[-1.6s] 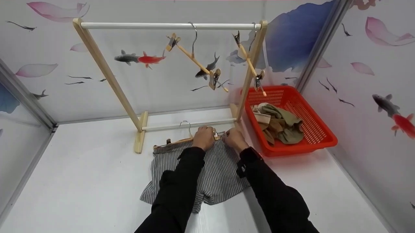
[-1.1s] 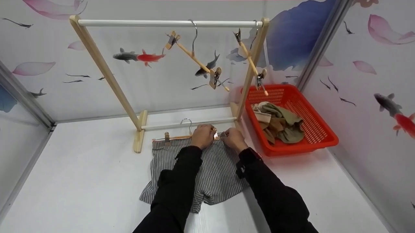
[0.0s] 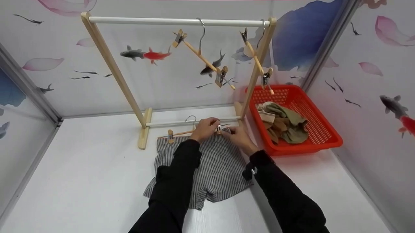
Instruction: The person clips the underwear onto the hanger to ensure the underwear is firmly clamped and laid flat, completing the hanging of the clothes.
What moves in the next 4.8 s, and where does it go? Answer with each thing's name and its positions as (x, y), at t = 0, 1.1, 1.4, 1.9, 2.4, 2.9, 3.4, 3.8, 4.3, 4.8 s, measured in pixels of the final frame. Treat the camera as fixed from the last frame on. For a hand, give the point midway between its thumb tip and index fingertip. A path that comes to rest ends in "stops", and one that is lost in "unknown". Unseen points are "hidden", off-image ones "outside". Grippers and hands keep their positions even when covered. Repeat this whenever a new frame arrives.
left hand: (222, 122) (221, 119) (221, 118) (221, 118) (220, 119) (221, 121) (215, 123) (204, 131) (197, 135) (194, 138)
right hand: (224, 133) (227, 133) (227, 131) (226, 131) (228, 127) (230, 127) (230, 126) (220, 132) (221, 134) (221, 136)

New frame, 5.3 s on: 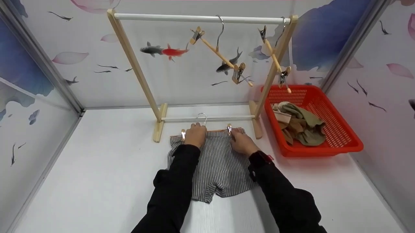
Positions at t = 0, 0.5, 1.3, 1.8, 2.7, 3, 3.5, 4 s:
gray striped boxer shorts: (213, 164) (216, 162) (206, 146) (199, 137) (173, 114) (163, 112) (156, 111) (158, 114)
wooden clip hanger: (207, 131) (206, 128) (195, 112) (191, 97) (160, 56) (149, 50) (140, 50) (139, 54)
left hand: (206, 131) (204, 128) (196, 110) (193, 94) (165, 54) (155, 48) (146, 48) (146, 51)
right hand: (234, 136) (241, 126) (223, 117) (217, 107) (172, 77) (158, 69) (149, 68) (147, 70)

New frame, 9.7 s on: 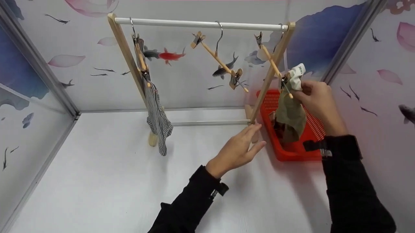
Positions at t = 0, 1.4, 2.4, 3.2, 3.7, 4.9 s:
green underwear with white waistband: (291, 109) (237, 160) (232, 159) (209, 160) (203, 164) (224, 168)
left hand: (265, 135) (227, 153) (212, 139) (204, 137) (203, 136) (191, 137)
right hand: (294, 94) (250, 143) (248, 139) (213, 166) (217, 160) (261, 138)

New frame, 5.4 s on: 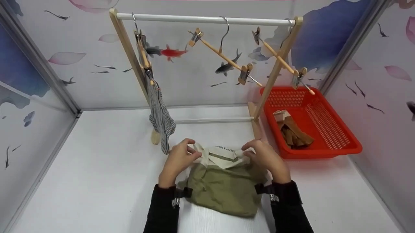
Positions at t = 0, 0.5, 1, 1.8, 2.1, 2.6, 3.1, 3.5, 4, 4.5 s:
green underwear with white waistband: (225, 181) (223, 180) (226, 179) (224, 155) (225, 156) (220, 154) (211, 154) (193, 161) stops
left hand: (201, 147) (204, 164) (204, 161) (194, 131) (197, 133) (194, 130) (190, 128) (193, 129) (195, 131) (187, 130)
right hand: (247, 152) (246, 163) (251, 159) (258, 127) (261, 124) (260, 126) (254, 131) (226, 154) (211, 174) (226, 149)

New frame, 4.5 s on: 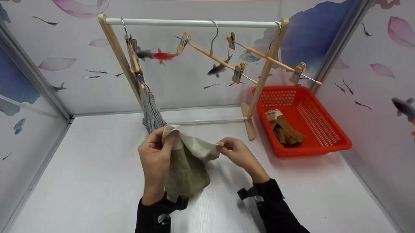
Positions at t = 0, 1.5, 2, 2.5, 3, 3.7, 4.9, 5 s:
green underwear with white waistband: (187, 161) (227, 155) (224, 156) (225, 154) (221, 158) (222, 162) (227, 168) (224, 168)
left hand: (180, 131) (177, 138) (175, 138) (173, 134) (170, 133) (171, 132) (183, 133) (186, 134)
right hand: (220, 149) (281, 123) (278, 127) (282, 129) (277, 126) (278, 126) (276, 126) (270, 128)

